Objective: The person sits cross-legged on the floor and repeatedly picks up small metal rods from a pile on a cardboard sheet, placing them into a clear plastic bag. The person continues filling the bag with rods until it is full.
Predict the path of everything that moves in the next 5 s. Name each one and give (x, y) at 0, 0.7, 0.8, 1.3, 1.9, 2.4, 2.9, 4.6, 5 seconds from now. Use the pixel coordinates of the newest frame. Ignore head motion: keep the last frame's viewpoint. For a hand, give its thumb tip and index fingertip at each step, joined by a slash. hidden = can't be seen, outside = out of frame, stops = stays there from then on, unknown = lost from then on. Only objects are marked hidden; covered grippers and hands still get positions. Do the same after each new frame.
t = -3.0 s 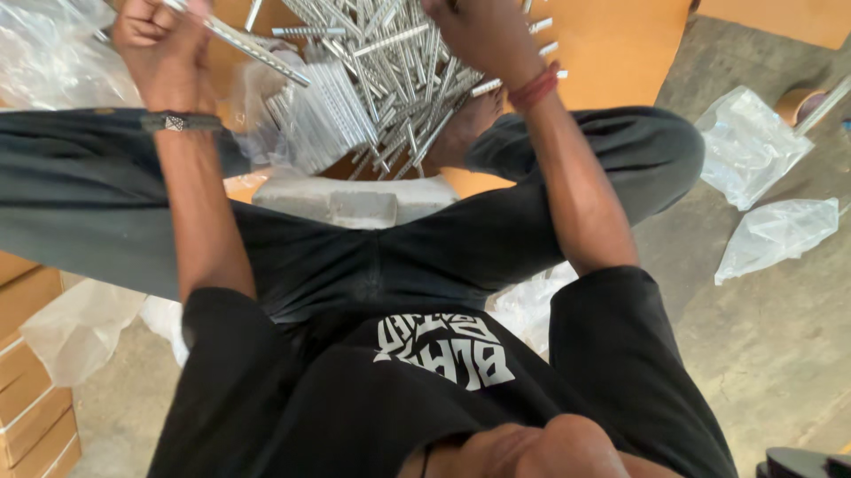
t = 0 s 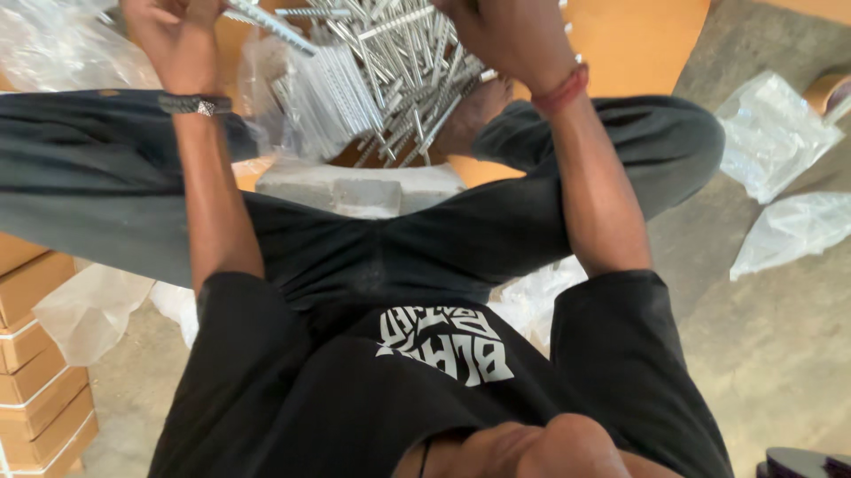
dark gray metal tool: hidden (390, 2) (383, 21) (421, 37) outside outside outside (427, 6) (417, 6)
silver metal rod: (269, 23) outside (361, 29) hidden hidden hidden hidden hidden hidden
left hand: outside/(193, 3) (348, 9)/(356, 26) (362, 34)/(365, 27) (382, 44)/(377, 43) (314, 36)/(307, 31) (287, 47)/(278, 38) (318, 83)/(315, 75) unknown
right hand: (452, 2)/(468, 8) (387, 16)/(394, 1) (397, 36)/(407, 21) (422, 42)/(449, 43) outside outside (414, 9)/outside outside/(421, 33) outside/(410, 17)

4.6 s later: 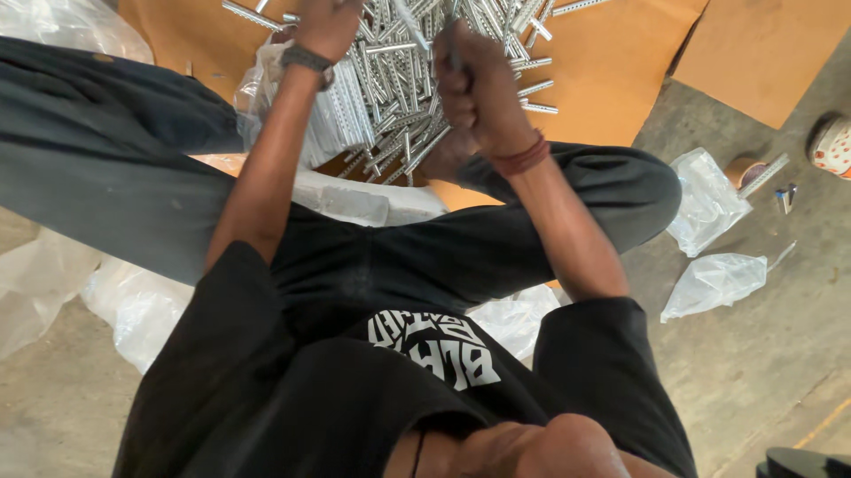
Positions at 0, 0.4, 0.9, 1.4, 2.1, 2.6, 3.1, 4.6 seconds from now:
dark gray metal tool: (452, 45) (445, 44) (447, 51) (417, 39) (407, 31) (420, 91) hidden (450, 30)
silver metal rod: hidden hidden hidden (304, 74) (347, 63) (347, 93) hidden hidden
right hand: (460, 37)/(443, 67) (454, 16)/(436, 51) (451, 23)/(436, 56) (424, 47)/(416, 78) (410, 46)/(429, 61) (422, 97)/(440, 97) (504, 16)/(513, 32) (448, 41)/(471, 41)

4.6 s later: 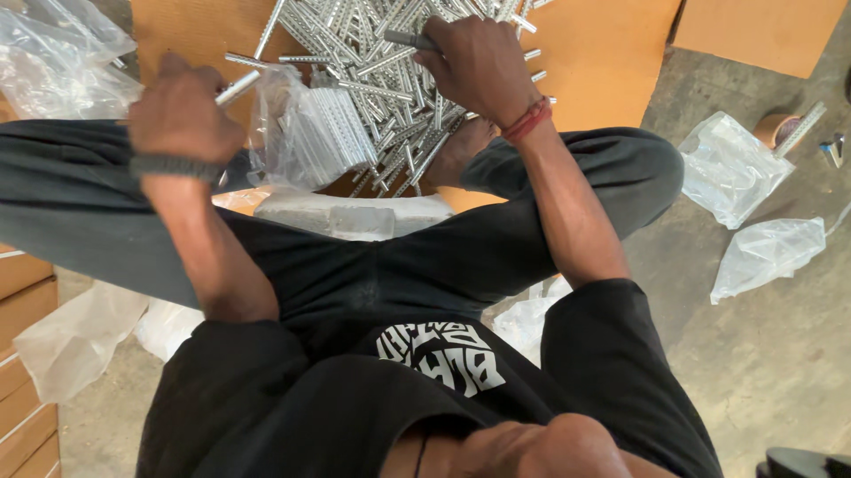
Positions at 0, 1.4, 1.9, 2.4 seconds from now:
dark gray metal tool: (415, 41) (398, 93) (456, 42) hidden
silver metal rod: (234, 90) (359, 96) hidden hidden
left hand: (227, 113)/(223, 92) (363, 102)/(351, 89) unknown
right hand: (415, 52)/(437, 47) (386, 102)/(394, 95) (457, 57)/(461, 44) (408, 65)/(419, 71)

